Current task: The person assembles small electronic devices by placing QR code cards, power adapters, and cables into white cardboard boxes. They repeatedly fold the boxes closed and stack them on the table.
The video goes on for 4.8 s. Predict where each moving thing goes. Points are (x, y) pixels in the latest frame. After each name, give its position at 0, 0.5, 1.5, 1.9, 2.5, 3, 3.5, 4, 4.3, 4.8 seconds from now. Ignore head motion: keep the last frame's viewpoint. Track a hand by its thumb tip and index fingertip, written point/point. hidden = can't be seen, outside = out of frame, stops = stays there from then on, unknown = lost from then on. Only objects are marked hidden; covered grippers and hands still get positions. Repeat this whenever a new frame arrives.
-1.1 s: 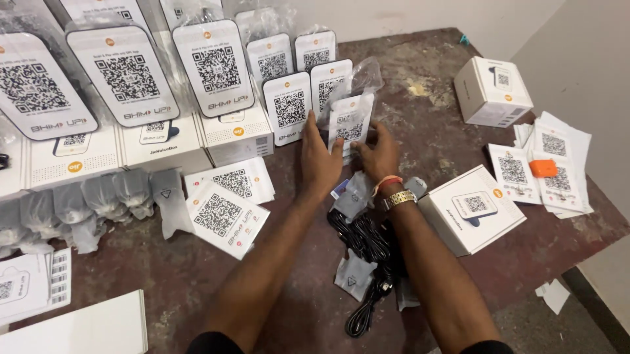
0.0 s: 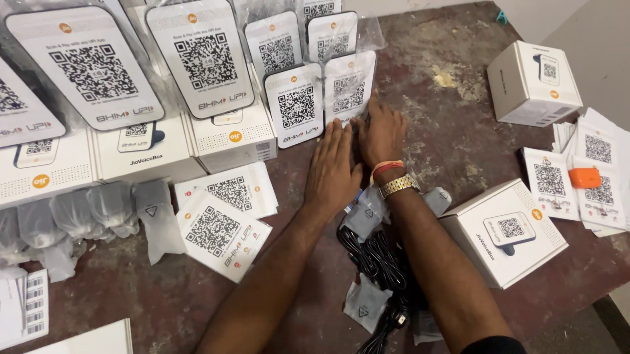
power adapter in frosted bag: (366, 214) (366, 214) (329, 207) (217, 282) (149, 313) (168, 335) (166, 345) (184, 341) outside (163, 348)
power adapter in frosted bag: hidden hidden (372, 222) (300, 236) outside outside outside stops
left hand: (359, 167)/(345, 123) (349, 164)/(347, 131) (335, 230)/(318, 194) (219, 311)/(205, 275) (120, 334)/(144, 298) outside/(152, 341) outside/(132, 324) outside outside outside
right hand: (355, 121)/(374, 91) (372, 133)/(383, 109) (383, 218)/(380, 186) (316, 230)/(332, 197) outside/(157, 311) outside/(159, 300) outside/(150, 303) outside/(167, 301) (185, 343)/(164, 325) outside/(156, 308)

